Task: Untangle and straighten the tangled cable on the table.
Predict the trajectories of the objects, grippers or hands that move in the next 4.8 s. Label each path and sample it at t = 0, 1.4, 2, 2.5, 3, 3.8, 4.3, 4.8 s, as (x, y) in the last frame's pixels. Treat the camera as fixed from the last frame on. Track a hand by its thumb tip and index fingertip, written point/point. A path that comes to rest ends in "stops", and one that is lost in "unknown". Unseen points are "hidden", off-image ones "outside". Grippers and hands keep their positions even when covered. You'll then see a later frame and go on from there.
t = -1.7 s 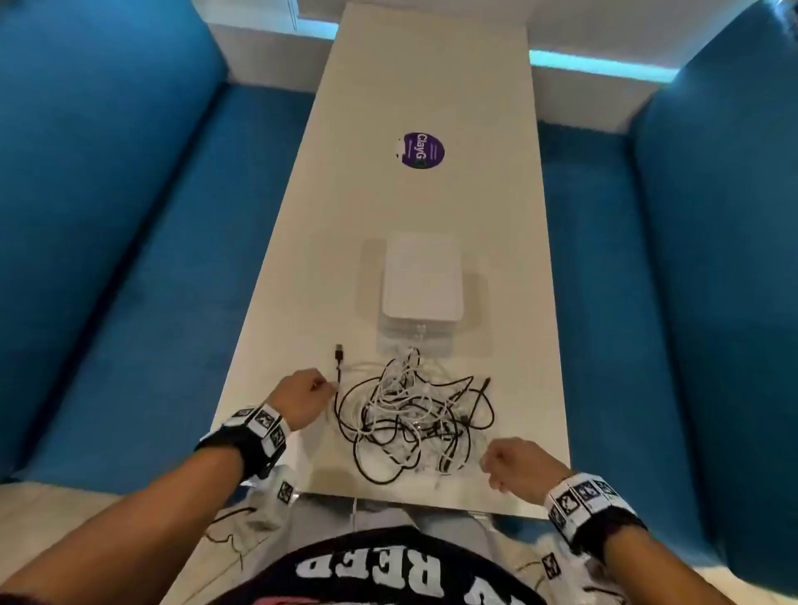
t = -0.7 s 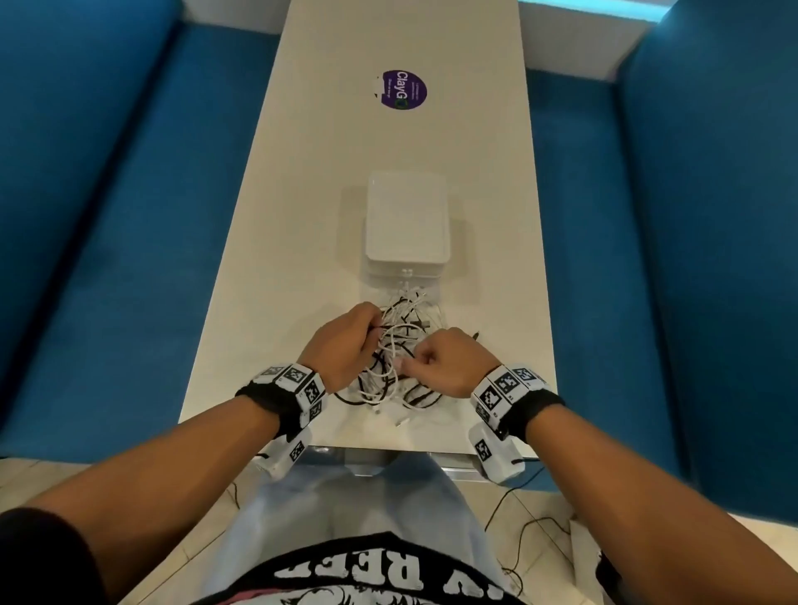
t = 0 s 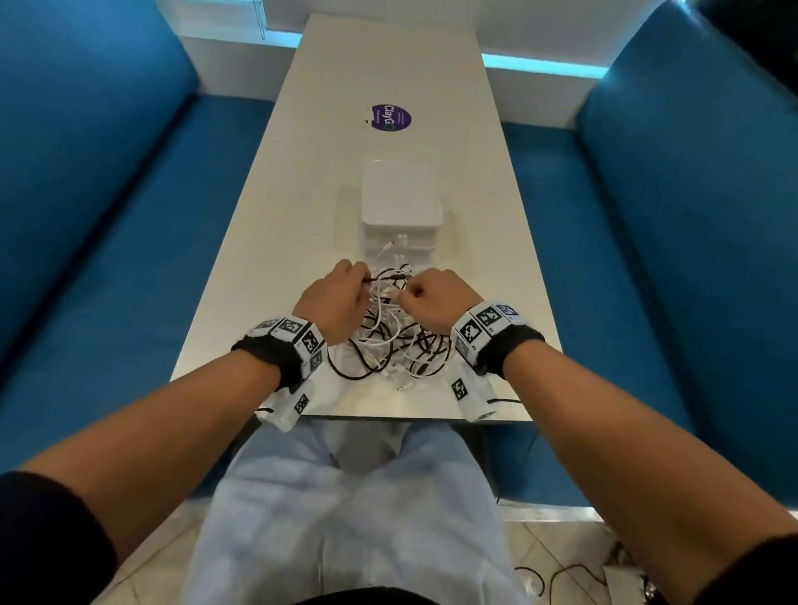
tangle of black and white cables: (391, 331) (396, 331) (407, 331) (406, 329) (402, 339) (413, 334) (409, 332) (404, 344)
left hand: (368, 282)/(365, 280) (380, 260)/(393, 261) (399, 281)/(396, 293) (382, 289)/(375, 298) (386, 314)/(405, 289) (398, 317)/(404, 312) (407, 316)/(409, 298) (398, 329)/(410, 322)
right hand: (394, 291)/(419, 313) (391, 245)/(414, 278) (427, 256)/(426, 268) (432, 260)/(437, 274) (384, 261)/(384, 277) (441, 273)/(436, 287) (401, 282)/(398, 295) (388, 308)/(385, 319)

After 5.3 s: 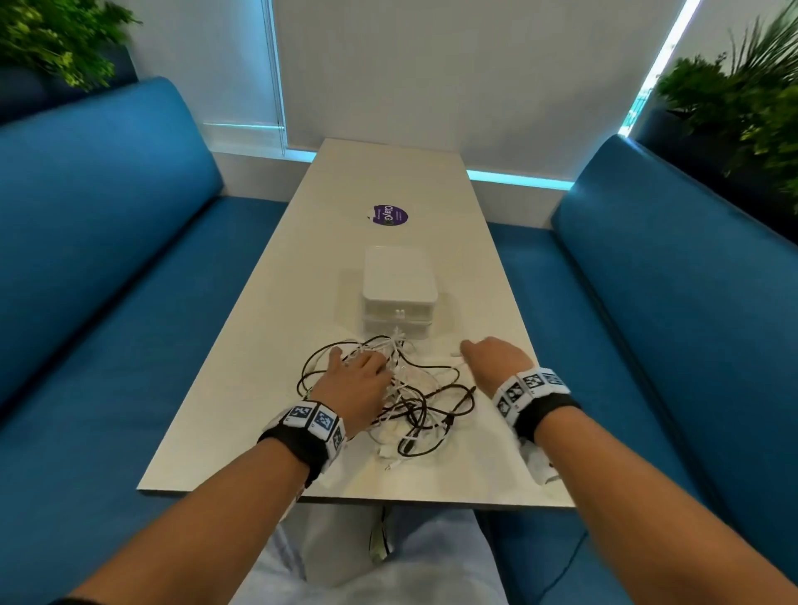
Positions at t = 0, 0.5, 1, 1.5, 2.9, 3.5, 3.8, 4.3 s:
thin white cable: (449, 358) (442, 355) (435, 352) (428, 348) (439, 363) (435, 363) (432, 362) (428, 356)
left hand: (386, 395)/(386, 377) (395, 376)/(381, 381) (390, 376)/(384, 372) (397, 375)/(384, 377) (371, 381)/(374, 378) (388, 376)/(379, 374) stops
right hand: (478, 359)/(470, 354) (426, 356)/(425, 360) (410, 367)/(417, 373) (428, 350)/(433, 326) (448, 364)/(451, 375) (403, 371)/(409, 385) (438, 368)/(439, 379) (419, 367)/(417, 352)

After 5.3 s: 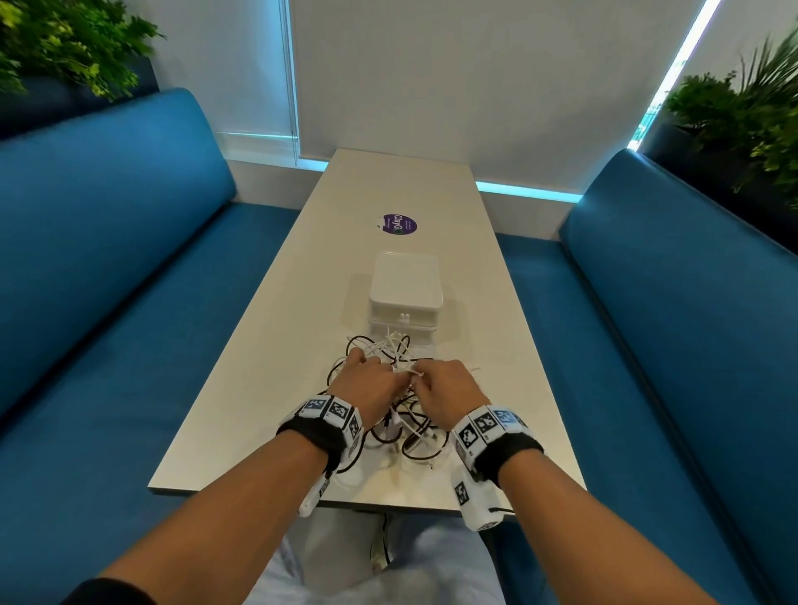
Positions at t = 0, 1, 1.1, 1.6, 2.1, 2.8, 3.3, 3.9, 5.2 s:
tangle of black and white cables: (400, 404) (408, 399) (409, 401) (407, 399) (402, 400) (399, 400) (395, 399) (397, 408) (358, 382)
thin white cable: (424, 372) (444, 362) (443, 364) (441, 369) (439, 371) (455, 373) (454, 354) (426, 363) (504, 362)
left hand: (394, 384)/(399, 384) (401, 377)/(398, 371) (403, 387)/(393, 386) (393, 386)/(390, 388) (387, 395)/(389, 388) (375, 389)/(375, 375) (375, 362)/(382, 374) (386, 379)/(391, 371) (432, 401)/(437, 394)
right hand: (417, 375)/(413, 376) (435, 372)/(453, 386) (425, 372)/(453, 387) (421, 375)/(449, 390) (423, 373)/(447, 393) (447, 378)/(468, 398) (454, 355)/(458, 359) (408, 369)/(411, 377) (513, 381)/(531, 340)

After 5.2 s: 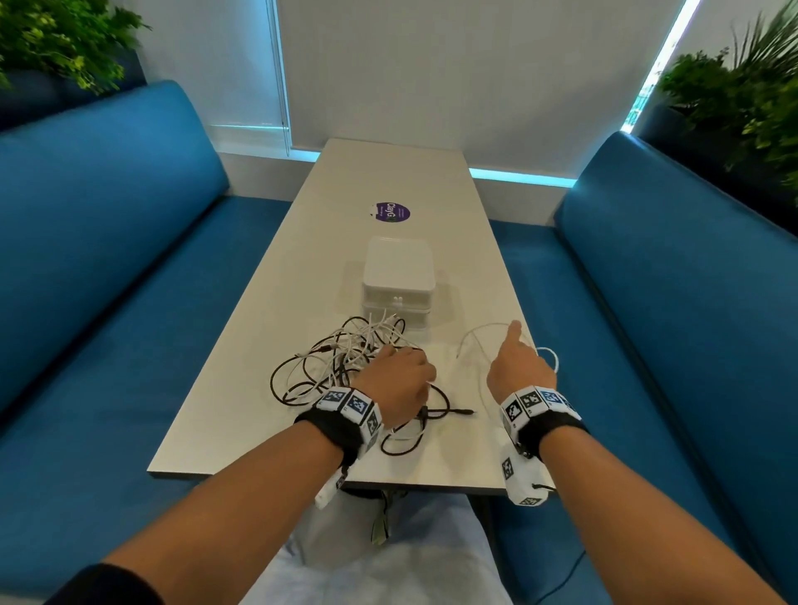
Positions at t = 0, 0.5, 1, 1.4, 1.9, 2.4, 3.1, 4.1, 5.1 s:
thin white cable: (495, 342) (474, 366) (474, 367) (558, 386) (522, 361) (510, 362) (497, 357) (491, 358) (500, 359)
black USB cable: (443, 409) (444, 407) (436, 402) (430, 391) (434, 388) (435, 385) (428, 393) (433, 380) (429, 376)
left hand: (424, 381)/(430, 375) (432, 409)/(432, 401) (419, 407)/(431, 399) (425, 392)/(412, 401) (419, 374)/(420, 391) (403, 390)/(408, 401) (410, 396)/(415, 389) (401, 382)/(407, 386) (404, 387)/(402, 395)
right hand: (504, 360)/(521, 320) (452, 403)/(455, 393) (446, 418)/(462, 418) (488, 373)/(503, 374) (427, 366)/(439, 386) (458, 370)/(458, 379) (427, 373)/(432, 386) (428, 384)/(438, 399) (461, 378)/(442, 369)

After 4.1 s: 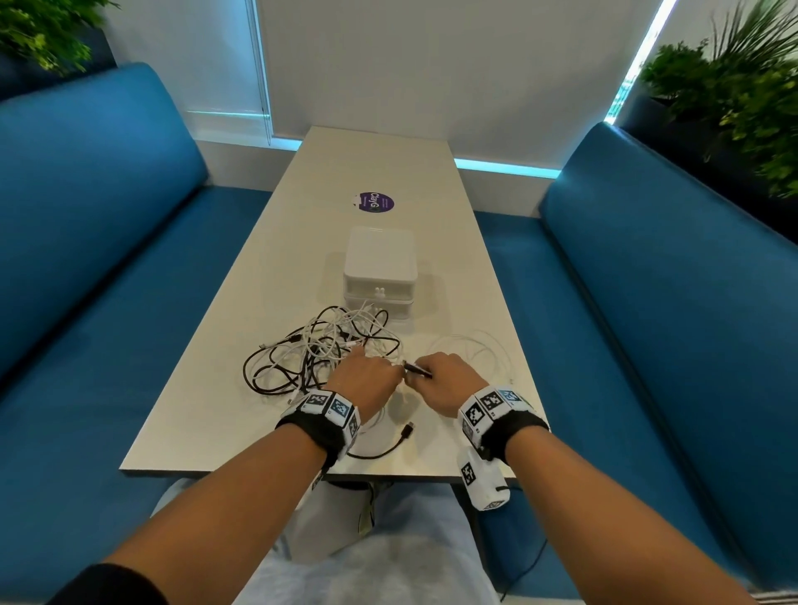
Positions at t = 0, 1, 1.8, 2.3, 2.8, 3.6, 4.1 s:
thin white cable: (473, 348) (482, 348) (472, 348) (477, 356) (493, 352) (478, 353) (471, 359)
black USB cable: (415, 371) (412, 367) (414, 375) (429, 373) (422, 367) (423, 366) (441, 360)
left hand: (382, 373)/(390, 377) (386, 378)/(384, 386) (381, 378)/(375, 382) (381, 375)/(384, 377) (359, 383)/(365, 385) (369, 374)/(366, 375) (373, 372)/(373, 373)
right hand: (410, 375)/(420, 390) (443, 369)/(424, 360) (444, 367)/(446, 367) (403, 378)/(405, 387) (463, 369)/(461, 361) (440, 367)/(431, 361) (398, 372)/(383, 358)

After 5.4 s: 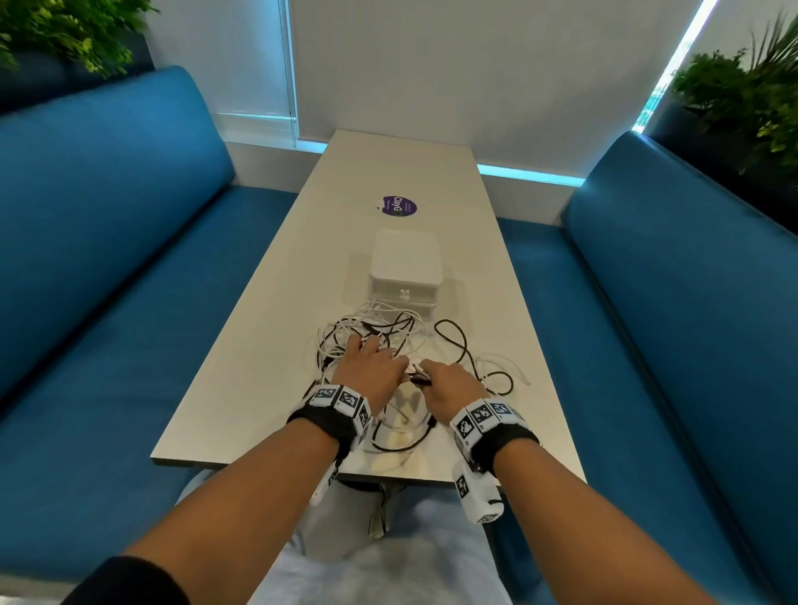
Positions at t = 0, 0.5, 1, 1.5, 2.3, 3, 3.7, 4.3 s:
thin white cable: (495, 367) (509, 363) (507, 371) (510, 370) (509, 370) (515, 373) (539, 377) (539, 386)
black USB cable: (461, 352) (462, 351) (466, 345) (470, 348) (471, 360) (468, 354) (468, 372) (473, 371)
left hand: (395, 373)/(396, 366) (383, 368)/(390, 367) (397, 376)/(394, 358) (392, 378)/(402, 364) (401, 368)/(396, 367) (410, 366)/(405, 358) (388, 360)/(391, 353) (388, 369)/(391, 364)
right hand: (427, 384)/(423, 378) (463, 374)/(463, 370) (434, 373)/(429, 371) (444, 373)/(440, 373) (423, 382)/(415, 363) (461, 368)/(452, 356) (499, 381)/(493, 382) (474, 383)/(467, 383)

